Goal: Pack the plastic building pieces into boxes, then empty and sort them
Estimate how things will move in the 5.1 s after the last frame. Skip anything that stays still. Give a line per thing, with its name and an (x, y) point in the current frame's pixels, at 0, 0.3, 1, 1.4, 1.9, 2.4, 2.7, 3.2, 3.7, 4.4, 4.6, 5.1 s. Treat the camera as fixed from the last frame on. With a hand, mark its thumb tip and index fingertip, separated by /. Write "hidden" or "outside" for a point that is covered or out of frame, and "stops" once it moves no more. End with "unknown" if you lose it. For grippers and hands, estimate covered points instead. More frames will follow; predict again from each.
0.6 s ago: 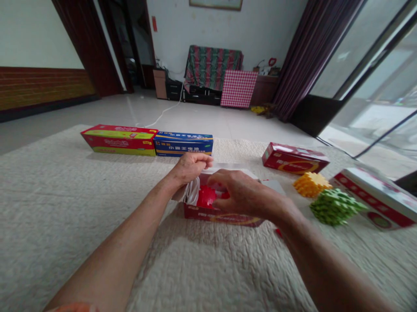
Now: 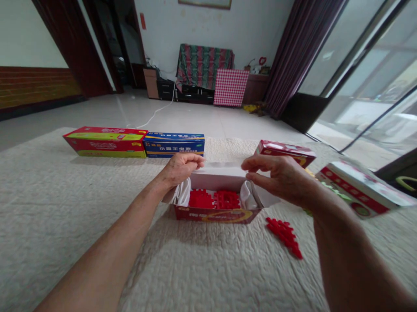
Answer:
red cardboard box with white lining: (216, 203) (211, 202) (215, 209) (214, 212) (213, 211) (214, 209) (214, 211) (214, 206) (213, 211) (214, 209) (214, 210) (213, 212)
red square building piece: (201, 199) (201, 199) (201, 199) (201, 199) (201, 199) (201, 199) (201, 199) (201, 199) (201, 199) (218, 194) (211, 195) (199, 190)
red square building piece: hidden (271, 184) (199, 200) (197, 199) (197, 199) (200, 195) (200, 191) (209, 168) (209, 164) stops
left hand: (196, 165)/(204, 163) (197, 165)/(204, 163) (196, 165)/(204, 164) (196, 166)/(205, 163) (196, 166)/(205, 163) (196, 166)/(205, 164) (196, 167)/(205, 165) (200, 160)/(201, 171) stops
right hand: (250, 174)/(242, 171) (274, 178)/(263, 167) (210, 209)/(208, 196) (205, 205)/(208, 200) (209, 202)/(211, 204) (213, 194)/(211, 197) (213, 186)/(209, 193) (218, 163)/(209, 161) (215, 190)/(217, 200) (225, 188)/(229, 197) (217, 187)/(215, 196) (211, 185)/(205, 191)

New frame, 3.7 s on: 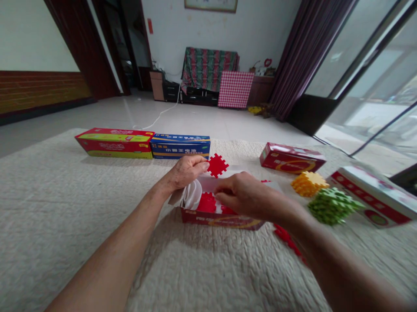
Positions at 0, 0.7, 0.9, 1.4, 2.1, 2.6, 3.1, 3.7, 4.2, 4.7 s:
red square building piece: (207, 203) (226, 197) (220, 197) (208, 192) (203, 197) (196, 192) (196, 194) (197, 198) (208, 203) (209, 204)
right hand: (224, 193)/(225, 203) (234, 191)/(238, 200) (226, 190)/(223, 199) (220, 188)/(213, 193) (212, 190)/(204, 199) (212, 185)/(196, 192) (207, 186)/(195, 192) (213, 192)/(206, 199) (217, 193)/(213, 199) (231, 179)/(218, 169)

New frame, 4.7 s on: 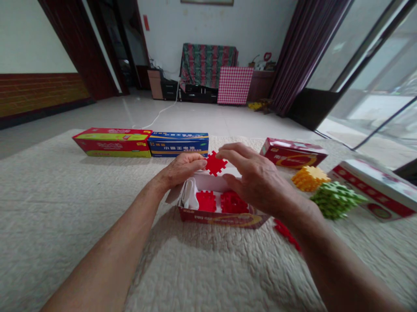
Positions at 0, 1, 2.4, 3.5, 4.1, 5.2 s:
red cardboard box with white lining: (220, 211) (217, 216) (214, 218) (214, 219) (216, 217) (218, 204)
red square building piece: (215, 164) (213, 192) (206, 204) (204, 204) (204, 202) (206, 201)
left hand: (208, 163)/(205, 170) (212, 165)/(212, 166) (210, 169)/(211, 167) (209, 170)/(211, 168) (211, 171)/(212, 169) (213, 171)/(210, 170)
right hand: (228, 175)/(215, 165) (218, 201)/(215, 189) (208, 205)/(210, 202) (207, 204)/(206, 201) (210, 200)/(212, 204) (277, 189)/(269, 180)

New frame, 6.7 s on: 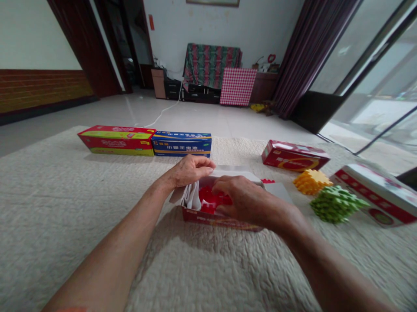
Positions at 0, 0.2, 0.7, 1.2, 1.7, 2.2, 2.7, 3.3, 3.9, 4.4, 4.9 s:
red cardboard box with white lining: (220, 218) (220, 218) (220, 218) (224, 207) stops
red square building piece: (268, 181) (268, 181) (268, 181) (267, 181) (266, 181) (272, 170) (240, 199) (239, 205) (239, 205) (239, 205) hidden
red square frame building piece: hidden hidden hidden hidden hidden hidden hidden (270, 182) (271, 176) (273, 171) (245, 197)
right hand: (221, 204)/(215, 203) (217, 203)/(212, 199) (220, 202)/(215, 200) (250, 172)/(241, 171) (273, 191)/(265, 186) (278, 182)/(269, 168) (247, 207)/(241, 197) (288, 177)/(274, 170) (272, 194)/(267, 189) (277, 182)/(271, 165) (254, 206)/(245, 193)

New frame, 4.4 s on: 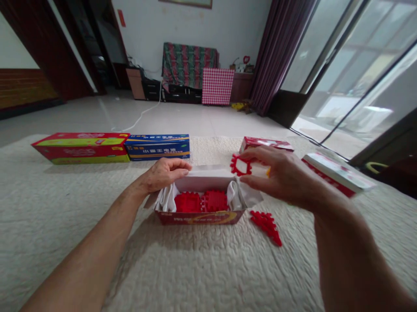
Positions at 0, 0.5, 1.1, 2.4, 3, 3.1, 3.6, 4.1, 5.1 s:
red cardboard box with white lining: (199, 205) (199, 205) (197, 204) (199, 204) (197, 213) (197, 213) (196, 214) (198, 210) (202, 205)
red square frame building piece: (241, 166) (220, 193) (213, 199) stops
red triangular building piece: (263, 220) (263, 220) (263, 220) (221, 185) (187, 197) (186, 197) (186, 196) (188, 199) (188, 199)
red triangular building piece: (274, 233) (274, 233) (274, 233) (274, 233) (274, 233) (274, 233) (274, 233) (274, 233) (282, 204)
right hand: (243, 176)/(239, 161) (226, 201)/(218, 190) (269, 202)/(266, 197) (226, 192)/(224, 184) (189, 197)/(183, 196) (187, 198)/(184, 198) (186, 198)/(182, 199) (200, 188)/(201, 189) (278, 208)/(277, 203)

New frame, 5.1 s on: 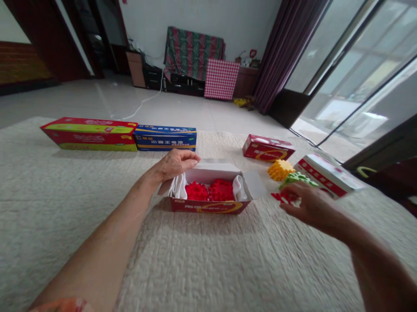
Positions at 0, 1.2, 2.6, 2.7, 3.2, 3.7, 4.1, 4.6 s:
red triangular building piece: (282, 198) (221, 188) (221, 188) (221, 188) (221, 188) hidden hidden hidden
left hand: (198, 163)/(200, 162) (195, 159)/(199, 159) (177, 180)/(179, 165) (177, 180)/(177, 160) (180, 179)/(172, 148) (178, 186)/(178, 161) (178, 185)/(184, 177) (179, 189)/(183, 181)
right hand: (278, 201)/(278, 197) (258, 161)/(257, 153) (246, 190)/(244, 176) (244, 187)/(246, 167) (242, 188)/(247, 158) (256, 189)/(247, 178) (251, 188)/(244, 180) (248, 191)/(242, 185)

